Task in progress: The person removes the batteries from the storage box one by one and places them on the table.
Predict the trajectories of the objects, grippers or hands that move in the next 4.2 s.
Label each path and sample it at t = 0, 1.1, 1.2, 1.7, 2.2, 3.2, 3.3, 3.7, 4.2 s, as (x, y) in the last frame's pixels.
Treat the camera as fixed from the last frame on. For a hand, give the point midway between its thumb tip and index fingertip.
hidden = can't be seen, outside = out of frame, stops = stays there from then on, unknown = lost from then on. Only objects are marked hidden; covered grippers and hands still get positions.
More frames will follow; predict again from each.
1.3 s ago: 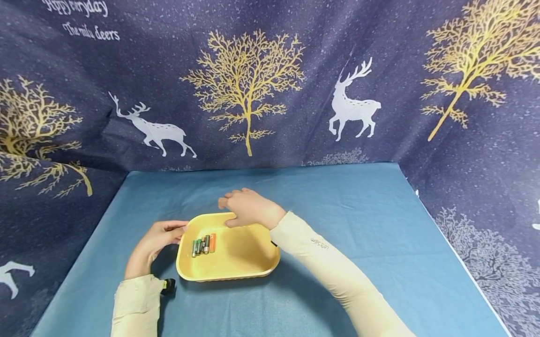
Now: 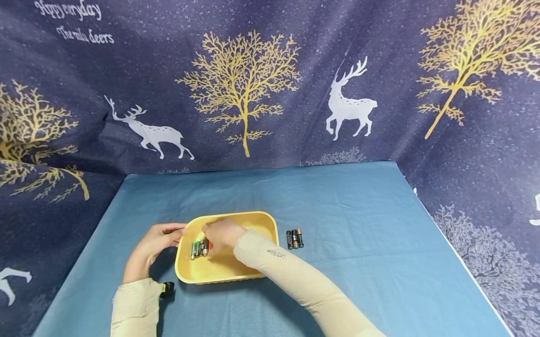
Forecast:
orange battery: (211, 245) (211, 247) (211, 246) (218, 245) (225, 244) (256, 223) (259, 222) (270, 221) (294, 225)
right hand: (205, 249) (213, 247) (214, 247) (218, 246) (222, 243) (255, 228) (258, 227) (268, 227) (295, 230)

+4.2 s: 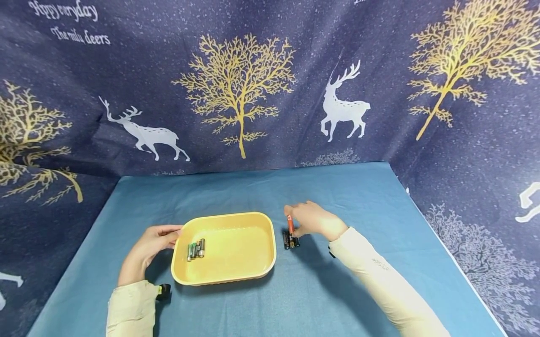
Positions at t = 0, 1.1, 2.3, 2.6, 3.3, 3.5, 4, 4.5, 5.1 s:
orange battery: (290, 225) (301, 235) stops
right hand: (291, 230) (300, 242) (275, 219) (256, 216) (221, 220) (214, 227) (203, 243) (199, 248) (200, 250)

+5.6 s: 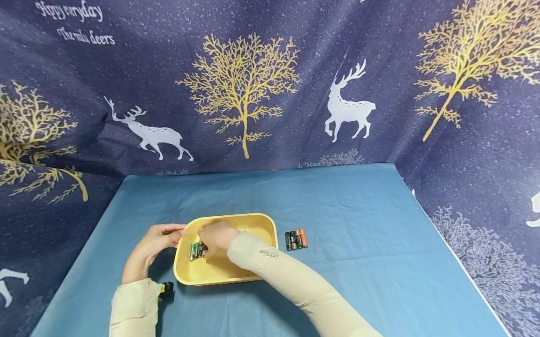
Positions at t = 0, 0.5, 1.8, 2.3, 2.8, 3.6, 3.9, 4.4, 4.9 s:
black battery with silver end: (205, 248) (208, 248) (234, 241) (244, 233) (260, 228) (280, 223) (288, 224) (304, 230) (309, 236)
right hand: (204, 252) (206, 255) (231, 244) (240, 234) (255, 228) (276, 224) (285, 225) (304, 233) (310, 239)

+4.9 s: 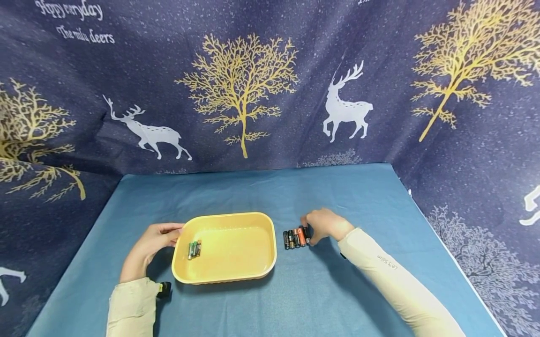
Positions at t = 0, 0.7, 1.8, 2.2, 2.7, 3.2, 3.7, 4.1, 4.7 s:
right hand: (308, 239) (308, 240) (273, 216) (252, 213) (225, 217) (204, 228) (199, 238) (196, 244) (197, 251)

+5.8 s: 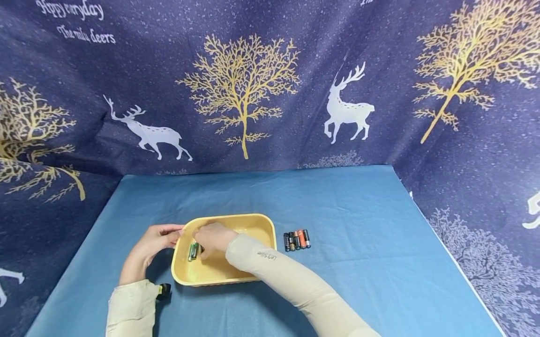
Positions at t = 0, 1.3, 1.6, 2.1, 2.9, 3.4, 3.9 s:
thin black and copper battery: (202, 249) (218, 237) (226, 231) (245, 220) (272, 214) (287, 218) (304, 226)
right hand: (198, 252) (211, 238) (220, 232) (243, 226) (270, 220) (285, 222) (302, 228)

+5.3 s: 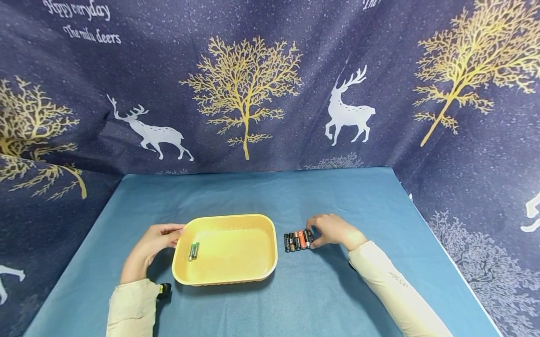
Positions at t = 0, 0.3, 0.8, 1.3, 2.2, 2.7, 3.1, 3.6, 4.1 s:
right hand: (309, 240) (300, 230) (268, 219) (245, 214) (202, 232) (193, 248) (195, 258) stops

